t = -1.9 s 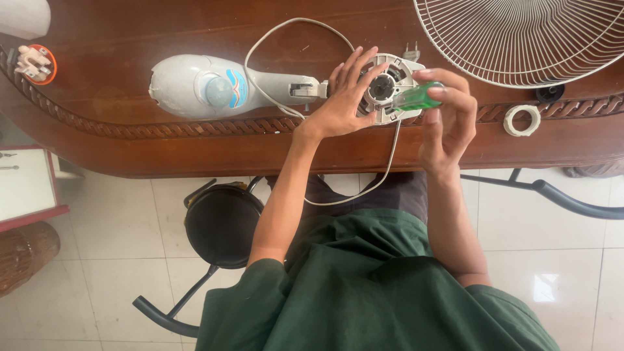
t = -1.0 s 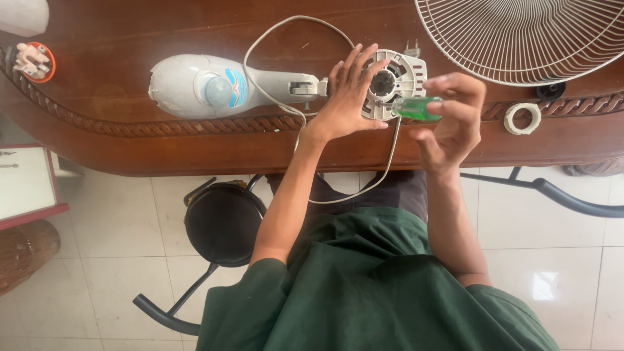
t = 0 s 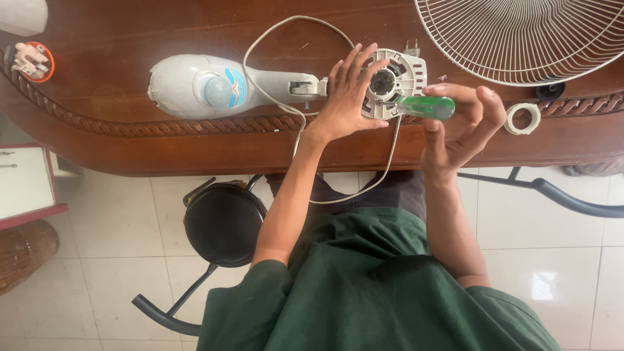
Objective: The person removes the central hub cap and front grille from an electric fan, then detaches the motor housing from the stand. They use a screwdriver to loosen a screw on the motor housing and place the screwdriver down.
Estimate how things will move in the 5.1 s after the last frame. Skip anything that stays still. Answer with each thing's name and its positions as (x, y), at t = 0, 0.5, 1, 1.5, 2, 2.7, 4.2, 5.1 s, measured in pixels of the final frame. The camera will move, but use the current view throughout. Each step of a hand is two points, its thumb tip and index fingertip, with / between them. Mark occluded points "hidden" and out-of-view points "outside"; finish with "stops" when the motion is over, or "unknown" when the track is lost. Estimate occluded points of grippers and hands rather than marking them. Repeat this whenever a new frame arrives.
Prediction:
green-handled screwdriver: (421, 106) (419, 111) (419, 107) (419, 107) (420, 106) (423, 108) (426, 103) (474, 106)
right hand: (430, 121)/(474, 95) (414, 131)/(433, 110) (435, 119)/(439, 102) (422, 116)/(436, 103) (413, 116)/(436, 104) (414, 120)/(443, 102) (422, 114)/(446, 96) (520, 107)/(550, 99)

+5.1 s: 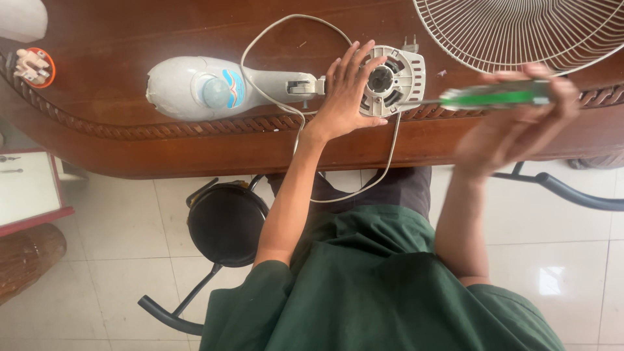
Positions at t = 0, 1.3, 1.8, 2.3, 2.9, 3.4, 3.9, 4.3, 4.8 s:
green-handled screwdriver: (470, 98) (447, 110) (443, 116) stops
left hand: (384, 129)/(382, 57) (381, 127)/(378, 59) (378, 123)/(376, 61) (370, 116)/(375, 60) stops
right hand: (516, 98)/(545, 89) (460, 125)/(469, 125) (381, 121)/(393, 106) (370, 107)/(383, 97) (371, 108)/(379, 99) (371, 109)/(379, 102) (372, 108)/(381, 99) (371, 107)/(380, 99) (374, 109)/(388, 100)

